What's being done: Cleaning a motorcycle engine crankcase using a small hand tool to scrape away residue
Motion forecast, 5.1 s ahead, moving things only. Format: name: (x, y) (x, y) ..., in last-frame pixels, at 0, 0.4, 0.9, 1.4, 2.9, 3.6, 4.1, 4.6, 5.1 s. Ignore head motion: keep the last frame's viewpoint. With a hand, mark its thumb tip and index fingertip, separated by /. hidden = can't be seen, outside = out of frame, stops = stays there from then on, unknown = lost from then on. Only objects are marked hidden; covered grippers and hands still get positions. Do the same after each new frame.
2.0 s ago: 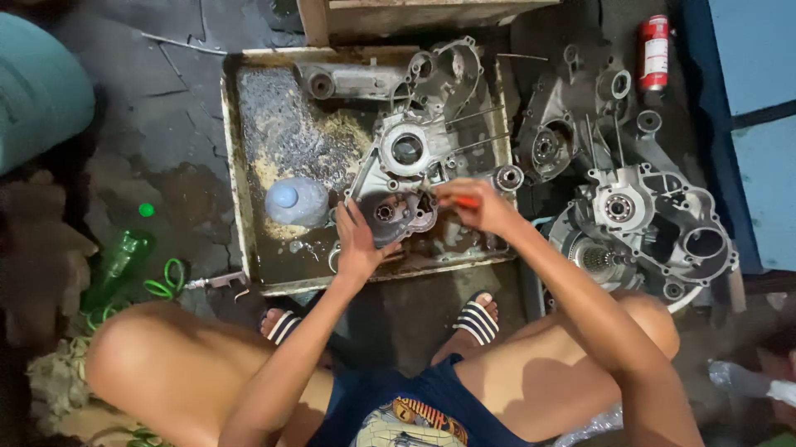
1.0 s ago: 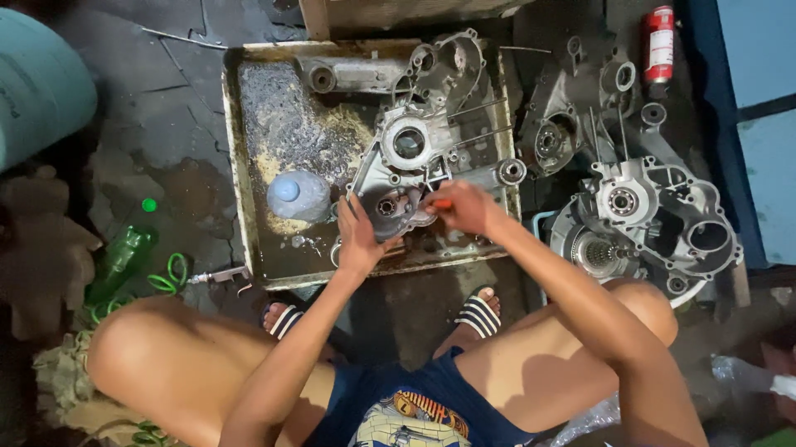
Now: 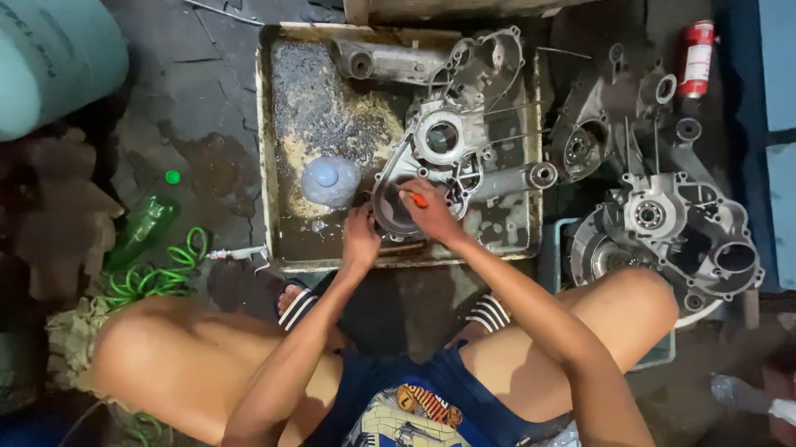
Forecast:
right hand: (399, 193)/(395, 189) (394, 203)/(394, 207) (396, 205)/(403, 214) (395, 199)/(394, 197) (398, 199)/(409, 195) (409, 184)/(415, 172) (401, 197)/(403, 186) (396, 214)/(407, 223) (402, 205)/(415, 220)

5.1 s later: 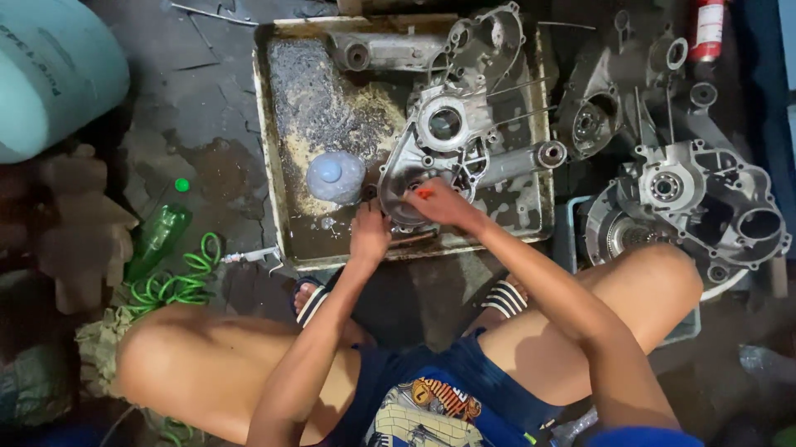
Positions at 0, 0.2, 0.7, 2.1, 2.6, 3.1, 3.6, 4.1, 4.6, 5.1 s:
small orange-handled hand tool: (422, 194) (421, 186) (417, 188) (408, 184) (412, 187) (411, 199) (418, 197) stops

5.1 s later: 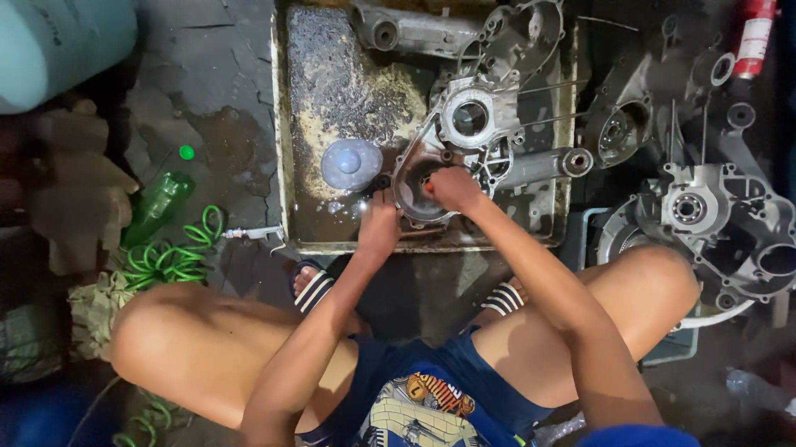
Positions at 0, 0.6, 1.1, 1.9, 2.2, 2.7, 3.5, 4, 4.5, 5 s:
small orange-handled hand tool: (429, 186) (435, 170) (441, 172) (432, 187) (426, 191) (430, 180) (475, 163) (489, 175) (499, 182) (498, 186)
right hand: (422, 193)/(439, 193) (432, 172)/(452, 176) (440, 178)/(457, 180) (433, 189)/(444, 188) (429, 192)/(436, 193) (430, 185)/(443, 185) (464, 174)/(476, 184) (475, 180)/(495, 198) (484, 184)/(507, 203) (482, 190)/(504, 210)

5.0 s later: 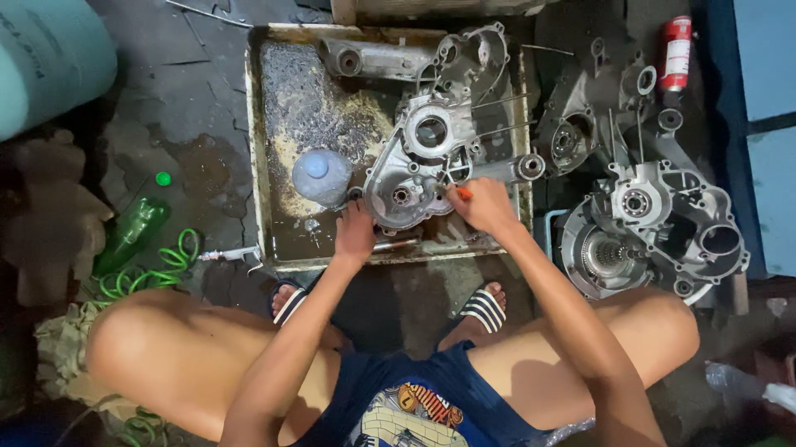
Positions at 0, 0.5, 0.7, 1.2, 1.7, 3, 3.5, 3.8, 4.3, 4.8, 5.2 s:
small orange-handled hand tool: (460, 191) (434, 199) (426, 200) (427, 193) (413, 202) (405, 176) (398, 197) (398, 204) (405, 197) (394, 221) (411, 195)
right hand: (446, 195)/(468, 213) (437, 204)/(442, 199) (438, 202)/(439, 200) (432, 204)/(436, 191) (424, 204)/(424, 209) (413, 180)/(414, 177) (401, 195)/(401, 194) (396, 206)/(400, 195) (399, 196)/(402, 184) (388, 224)/(392, 215) (415, 193)/(416, 192)

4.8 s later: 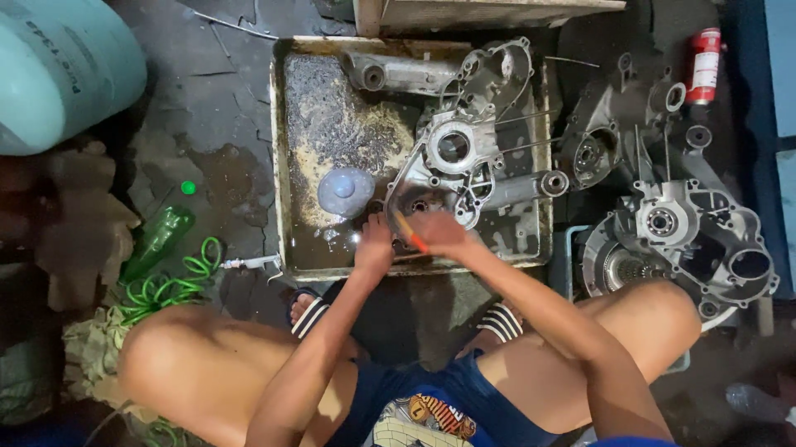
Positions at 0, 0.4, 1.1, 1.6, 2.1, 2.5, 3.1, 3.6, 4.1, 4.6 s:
small orange-handled hand tool: (412, 233) (430, 208) (408, 228) (418, 215) (418, 220) (417, 211) (421, 215) (421, 216) (425, 206) (426, 213)
right hand: (406, 236)/(411, 227) (435, 206)/(436, 204) (416, 235)/(415, 238) (407, 219)/(422, 225) (405, 227)/(431, 236) (405, 211)/(425, 223) (408, 220)/(431, 229) (407, 223)/(434, 232) (416, 215)/(439, 220) (418, 221)/(437, 226)

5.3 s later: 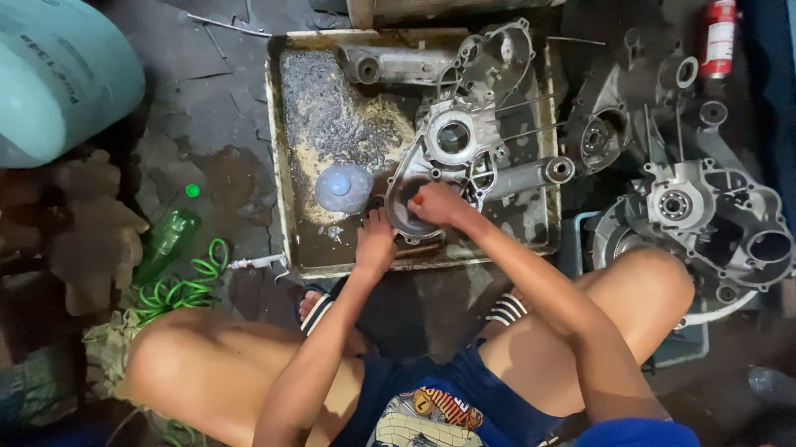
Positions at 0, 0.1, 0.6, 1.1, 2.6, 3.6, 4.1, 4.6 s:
small orange-handled hand tool: (417, 199) (417, 196) (414, 202) (418, 193) (416, 197) (449, 183) (473, 195) (478, 212)
right hand: (411, 208)/(425, 216) (409, 204)/(424, 216) (405, 205)/(423, 217) (405, 202)/(419, 217) (409, 207)/(422, 209) (445, 186)/(461, 194) (460, 197)/(480, 211) (461, 217)/(485, 228)

